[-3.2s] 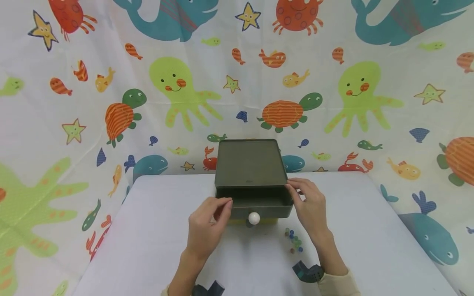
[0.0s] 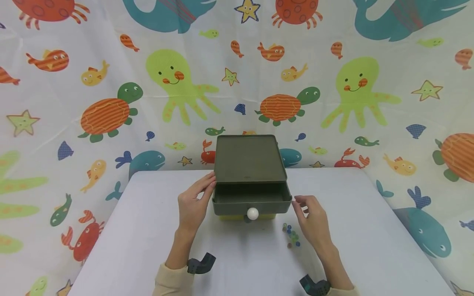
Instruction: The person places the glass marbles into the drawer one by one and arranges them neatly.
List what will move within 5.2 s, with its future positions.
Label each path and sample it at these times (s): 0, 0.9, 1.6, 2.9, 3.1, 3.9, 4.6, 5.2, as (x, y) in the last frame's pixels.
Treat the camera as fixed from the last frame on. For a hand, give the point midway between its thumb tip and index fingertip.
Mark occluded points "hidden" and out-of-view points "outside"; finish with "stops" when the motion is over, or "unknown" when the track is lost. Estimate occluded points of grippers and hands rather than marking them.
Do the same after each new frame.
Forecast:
blue glass marble: (298, 244) (298, 244) (298, 244) (298, 244) (307, 253) (309, 253) (311, 250) (309, 244)
right hand: (291, 202) (284, 217) (292, 227) (302, 255) (302, 256) (302, 256) (306, 254) (304, 248)

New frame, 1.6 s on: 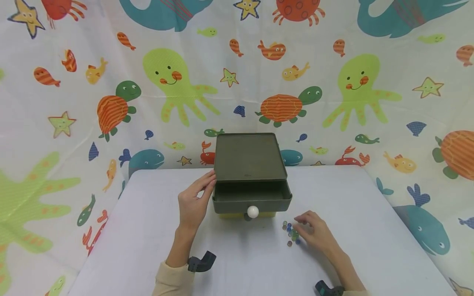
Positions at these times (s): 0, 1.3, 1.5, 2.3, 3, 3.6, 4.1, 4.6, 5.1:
blue glass marble: (298, 242) (298, 242) (307, 251) (308, 250) (310, 247) (308, 242) (306, 238) (306, 236) (305, 233)
left hand: (210, 179) (213, 187) stops
right hand: (292, 225) (302, 253) (301, 253) (302, 254) (306, 252) (304, 246) (301, 242) (300, 241) (299, 238)

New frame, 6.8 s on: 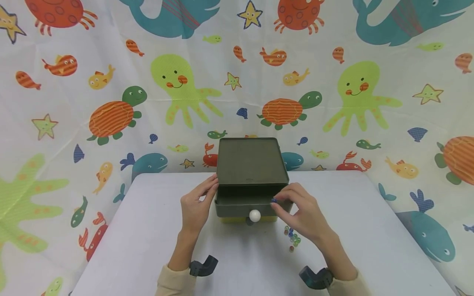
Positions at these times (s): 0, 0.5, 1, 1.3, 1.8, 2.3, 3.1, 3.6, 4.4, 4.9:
blue glass marble: (274, 201) (267, 193) (261, 191) (262, 190) (251, 199) (251, 199) (251, 199) (251, 199) hidden hidden
right hand: (271, 206) (263, 199) (259, 197) (258, 196) (258, 197) (261, 195) (271, 195) (279, 195) (294, 200) (300, 206)

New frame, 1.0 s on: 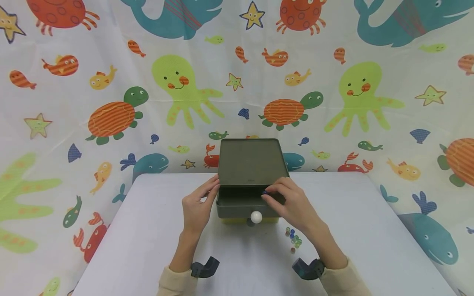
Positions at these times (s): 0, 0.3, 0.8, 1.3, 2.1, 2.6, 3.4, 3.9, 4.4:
blue glass marble: (264, 192) (265, 192) (254, 201) (254, 201) (254, 201) (254, 201) hidden hidden hidden
right hand: (261, 198) (260, 197) (260, 198) (262, 197) (272, 196) (280, 196) (295, 201) (301, 208) (302, 219)

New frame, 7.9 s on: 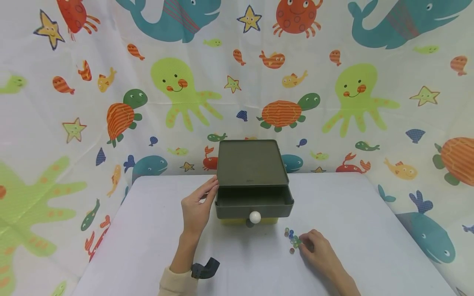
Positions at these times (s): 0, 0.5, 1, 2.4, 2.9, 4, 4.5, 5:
green glass marble: (299, 241) (300, 241) (301, 240) (302, 223) (296, 216) (281, 204) (272, 199) (265, 196)
right hand: (297, 245) (297, 245) (299, 243) (300, 227) (294, 221) (279, 210) (269, 204) (263, 201)

